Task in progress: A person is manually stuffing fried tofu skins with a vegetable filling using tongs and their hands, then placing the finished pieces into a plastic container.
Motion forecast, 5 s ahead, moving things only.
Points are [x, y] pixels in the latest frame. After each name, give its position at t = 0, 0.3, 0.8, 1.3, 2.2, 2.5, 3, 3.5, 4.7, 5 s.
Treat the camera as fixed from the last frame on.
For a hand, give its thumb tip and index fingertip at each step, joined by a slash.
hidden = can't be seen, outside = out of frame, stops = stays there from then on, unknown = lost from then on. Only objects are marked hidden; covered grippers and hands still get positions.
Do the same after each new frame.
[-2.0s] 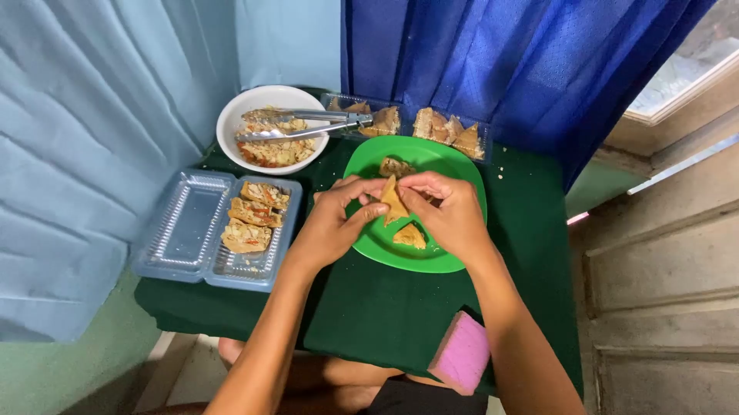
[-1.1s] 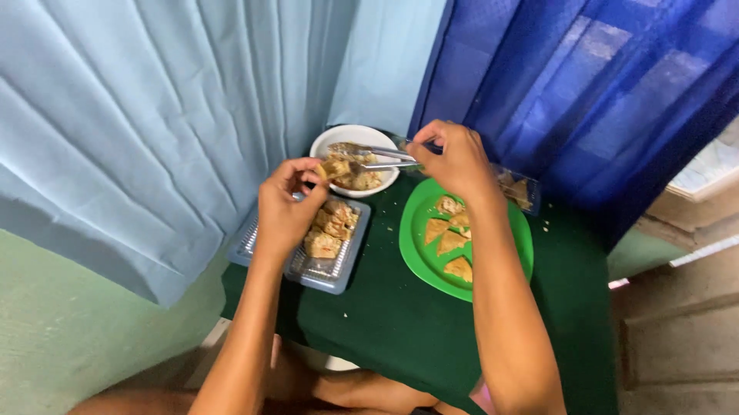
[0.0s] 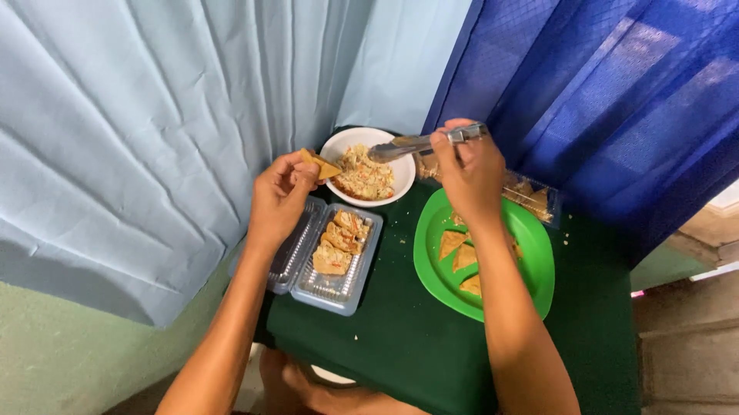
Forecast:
triangular fried tofu skin: [320, 166] [326, 167] [319, 176] [331, 119] [331, 141] [334, 141] [336, 143] [339, 144] [352, 148] [349, 144]
metal tongs: [427, 142] [419, 156] [451, 119] [428, 144] [413, 151] [419, 140] [431, 133] [430, 138] [450, 120] [461, 116]
left hand: [314, 167]/[312, 152] [326, 171]/[320, 163] [317, 179]/[311, 169] [323, 120]/[324, 112] [329, 144]/[326, 141] [330, 145]/[326, 140] [330, 149]/[326, 140] [333, 151]/[327, 136] [344, 157]/[339, 132] [343, 157]/[337, 131]
right hand: [431, 138]/[444, 130] [423, 147]/[430, 144] [465, 106]/[472, 103] [440, 136]/[446, 131] [427, 133]/[427, 147] [422, 131]/[428, 129] [441, 129]/[451, 120] [431, 137]/[445, 125] [485, 110]/[487, 100] [494, 105]/[499, 99]

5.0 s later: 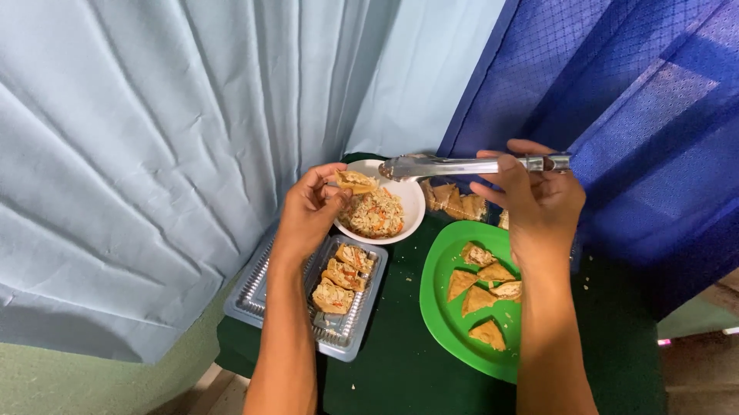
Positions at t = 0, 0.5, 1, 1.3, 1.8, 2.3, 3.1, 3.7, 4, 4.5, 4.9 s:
triangular fried tofu skin: [356, 182] [353, 182] [337, 175] [337, 173] [338, 178] [338, 179] [340, 178] [347, 179] [349, 180] [355, 187] [344, 176]
metal tongs: [473, 166] [468, 166] [422, 190] [410, 195] [433, 198] [430, 180] [446, 180] [446, 181] [458, 178] [479, 178] [447, 182]
left hand: [349, 195]/[344, 168] [346, 196]/[343, 168] [338, 182]/[330, 159] [336, 180]/[326, 156] [341, 183]/[332, 162] [339, 183]/[329, 162] [339, 184]/[328, 162] [341, 186]/[329, 164] [343, 193]/[335, 169] [349, 197]/[343, 174] [335, 189]/[329, 168]
right hand: [509, 157]/[514, 148] [498, 157]/[502, 147] [424, 186]/[431, 173] [415, 195]/[426, 177] [434, 190]/[451, 190] [438, 179]/[453, 167] [450, 177]/[459, 166] [462, 174]/[471, 165] [480, 169]/[485, 161] [496, 167]/[498, 160] [465, 173]/[473, 164]

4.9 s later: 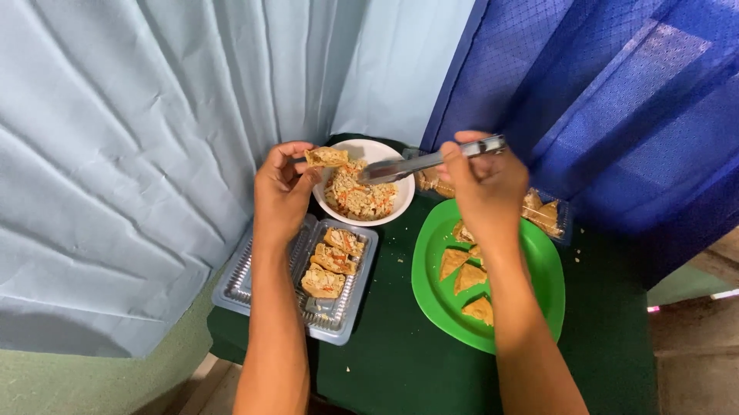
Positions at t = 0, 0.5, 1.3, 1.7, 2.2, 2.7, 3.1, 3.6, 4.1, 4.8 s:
metal tongs: [432, 159] [448, 151] [421, 159] [378, 178] [394, 177] [396, 169] [423, 158] [412, 163] [437, 151] [433, 154]
right hand: [450, 150]/[459, 140] [459, 142]/[469, 134] [423, 154]/[433, 145] [378, 178]/[387, 161] [405, 167]/[411, 163] [396, 166]/[408, 150] [428, 154]/[441, 143] [417, 158]/[425, 149] [457, 144]/[464, 127] [446, 145]/[457, 134]

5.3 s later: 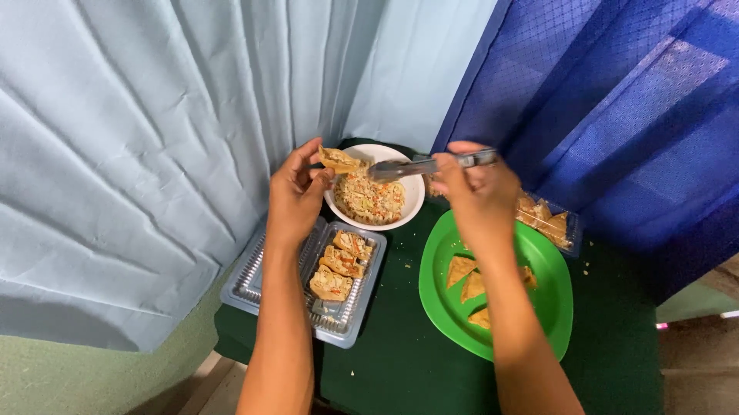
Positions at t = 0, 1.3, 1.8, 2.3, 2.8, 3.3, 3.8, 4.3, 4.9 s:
triangular fried tofu skin: [338, 161] [358, 175] [344, 162] [351, 167] [360, 174] stops
metal tongs: [432, 165] [450, 162] [458, 166] [472, 159] [466, 153] [460, 158] [463, 162] [467, 158] [462, 161]
left hand: [329, 172]/[320, 141] [352, 185]/[342, 145] [334, 170]/[321, 141] [340, 176]/[329, 143] [348, 183]/[338, 143] [349, 185]/[343, 146] stops
right hand: [439, 159]/[449, 150] [464, 159]/[477, 136] [472, 159]/[481, 152] [497, 147]/[499, 138] [502, 144]/[505, 130] [481, 155]/[493, 133] [481, 161]/[493, 135] [485, 159]/[500, 133] [476, 160]/[491, 136]

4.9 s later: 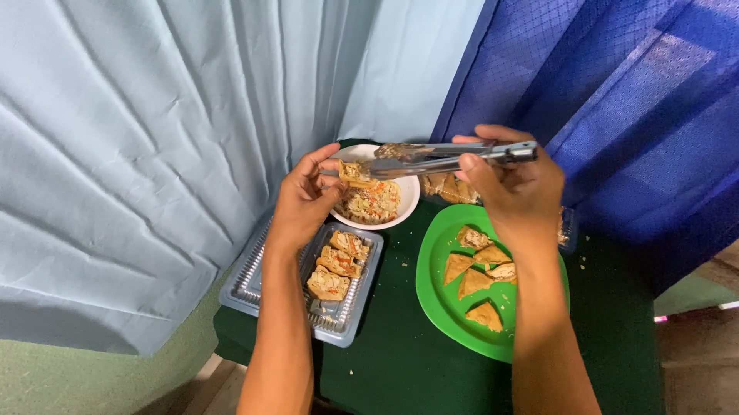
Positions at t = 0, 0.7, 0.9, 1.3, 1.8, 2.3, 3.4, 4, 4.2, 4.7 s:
triangular fried tofu skin: [356, 175] [357, 180] [359, 178] [359, 180] [336, 163] stops
metal tongs: [451, 159] [451, 161] [448, 158] [447, 160] [398, 179] [397, 173] [415, 169] [416, 169] [450, 159] [434, 168]
left hand: [345, 187]/[336, 147] [345, 189]/[338, 146] [347, 188]/[339, 147] [350, 189]/[343, 149] [325, 172]/[316, 145] stops
right hand: [465, 157]/[479, 134] [468, 160]/[482, 134] [462, 160]/[476, 134] [461, 159]/[476, 133] [406, 171]/[417, 167] [394, 175]/[404, 163] [411, 169]/[423, 155] [418, 169]/[429, 152] [454, 154]/[464, 146] [435, 167]/[446, 154]

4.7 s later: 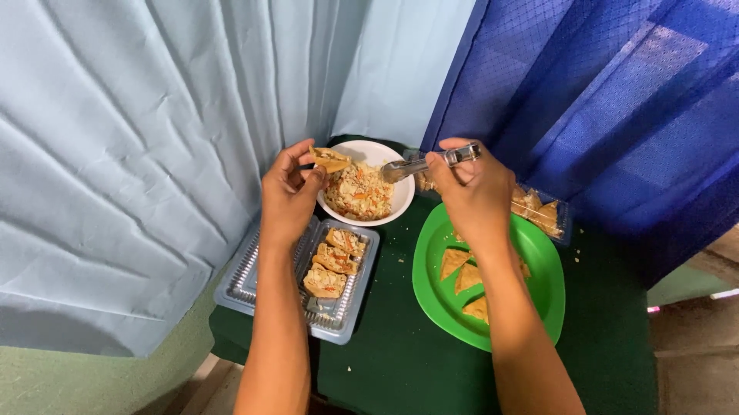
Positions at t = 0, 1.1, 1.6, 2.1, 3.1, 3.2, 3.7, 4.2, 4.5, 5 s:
triangular fried tofu skin: [329, 160] [342, 163] [340, 163] [351, 172] [357, 174] [359, 174] [355, 179] [352, 179] [345, 170] [333, 162]
metal tongs: [430, 163] [458, 150] [428, 166] [448, 151] [458, 152] [455, 151] [454, 154] [446, 157] [450, 151] [419, 173]
left hand: [321, 171]/[312, 143] [328, 173]/[317, 140] [330, 173]/[317, 142] [341, 181]/[332, 142] [342, 182]/[333, 144] [342, 183]/[333, 145] [344, 188]/[342, 151] [347, 187]/[343, 158] [339, 178]/[331, 150] [328, 169]/[317, 145]
right hand: [430, 162]/[441, 149] [475, 143]/[487, 129] [424, 164]/[436, 154] [475, 143]/[481, 126] [478, 148]/[490, 125] [473, 151]/[486, 126] [474, 156]/[486, 128] [462, 158]/[473, 131] [467, 146]/[483, 125] [428, 167]/[442, 156]

